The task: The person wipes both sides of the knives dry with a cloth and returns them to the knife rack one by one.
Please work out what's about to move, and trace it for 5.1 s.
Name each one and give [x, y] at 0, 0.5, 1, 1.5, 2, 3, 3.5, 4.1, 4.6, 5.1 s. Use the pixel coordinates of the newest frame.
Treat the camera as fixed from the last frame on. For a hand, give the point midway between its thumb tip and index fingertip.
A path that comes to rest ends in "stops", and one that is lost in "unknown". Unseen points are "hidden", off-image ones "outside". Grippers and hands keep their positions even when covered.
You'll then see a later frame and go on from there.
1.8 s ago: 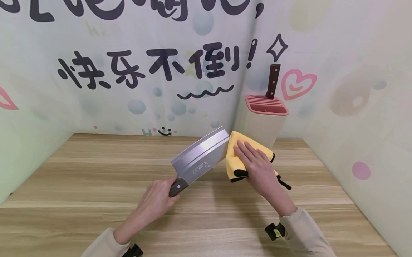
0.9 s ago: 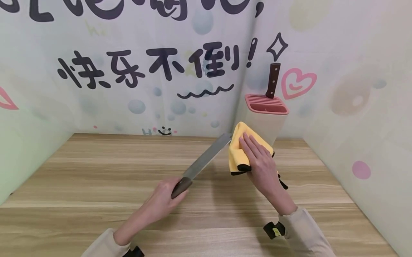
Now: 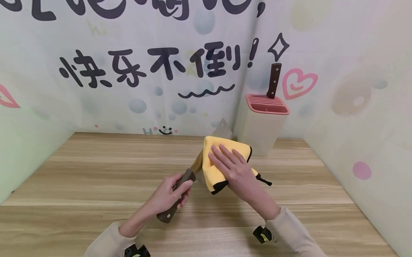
yellow cloth with black trim: [225, 162] [218, 170] [215, 172] [215, 170] [216, 166] [225, 154] [231, 148] [237, 141] [235, 142] [228, 150]
left hand: [191, 186] [193, 187] [194, 186] [192, 182] [192, 178] [187, 179] stops
right hand: [217, 159] [207, 169] [204, 176] [204, 173] [206, 166] [214, 154] [220, 148] [229, 142] [224, 141] [215, 149]

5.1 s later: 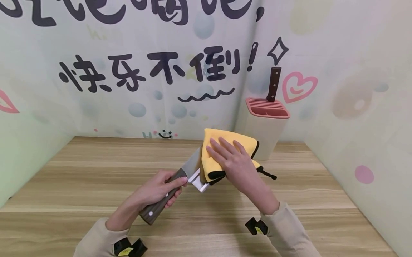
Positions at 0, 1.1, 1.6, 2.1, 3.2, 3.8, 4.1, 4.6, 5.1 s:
yellow cloth with black trim: [229, 154] [210, 172] [214, 167] [225, 157] [237, 151] [231, 156] [224, 162] [217, 173] [212, 182]
left hand: [186, 183] [189, 188] [188, 191] [187, 193] [187, 193] [187, 192] stops
right hand: [215, 153] [200, 175] [205, 167] [214, 158] [229, 150] [220, 155] [214, 161] [206, 171] [201, 183]

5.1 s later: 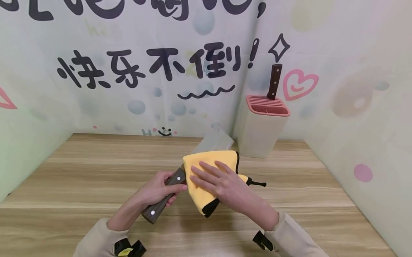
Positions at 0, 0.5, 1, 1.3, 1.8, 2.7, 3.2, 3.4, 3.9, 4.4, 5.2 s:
yellow cloth with black trim: [212, 179] [213, 178] [222, 167] [228, 160] [239, 152] [232, 159] [220, 171] [217, 176] [217, 179] [221, 174] [235, 157]
right hand: [201, 180] [203, 179] [215, 166] [220, 162] [231, 153] [221, 159] [208, 170] [206, 175] [206, 180] [213, 175] [227, 160]

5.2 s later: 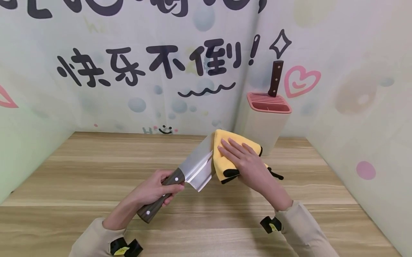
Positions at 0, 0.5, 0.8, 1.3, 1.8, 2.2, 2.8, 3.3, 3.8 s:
yellow cloth with black trim: [236, 155] [241, 150] [243, 148] [242, 153] [231, 162] [221, 172] [214, 180] [217, 178] [221, 170]
right hand: [228, 158] [231, 152] [233, 151] [231, 156] [220, 163] [209, 171] [204, 181] [207, 179] [214, 170]

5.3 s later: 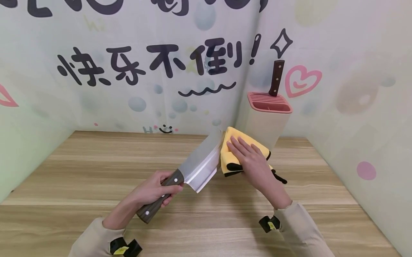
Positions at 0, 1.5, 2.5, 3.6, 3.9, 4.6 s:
yellow cloth with black trim: [243, 152] [223, 161] [211, 175] [225, 160] [231, 156] [233, 156]
right hand: [234, 152] [211, 160] [199, 175] [216, 160] [222, 157] [223, 155]

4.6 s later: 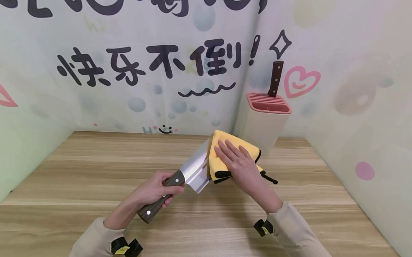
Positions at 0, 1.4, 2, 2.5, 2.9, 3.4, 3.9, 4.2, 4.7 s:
yellow cloth with black trim: [232, 156] [213, 175] [211, 175] [218, 167] [225, 159] [234, 153] [237, 153] [233, 157] [224, 165]
right hand: [222, 155] [202, 175] [202, 177] [210, 167] [218, 159] [226, 153] [225, 152] [221, 156] [212, 164]

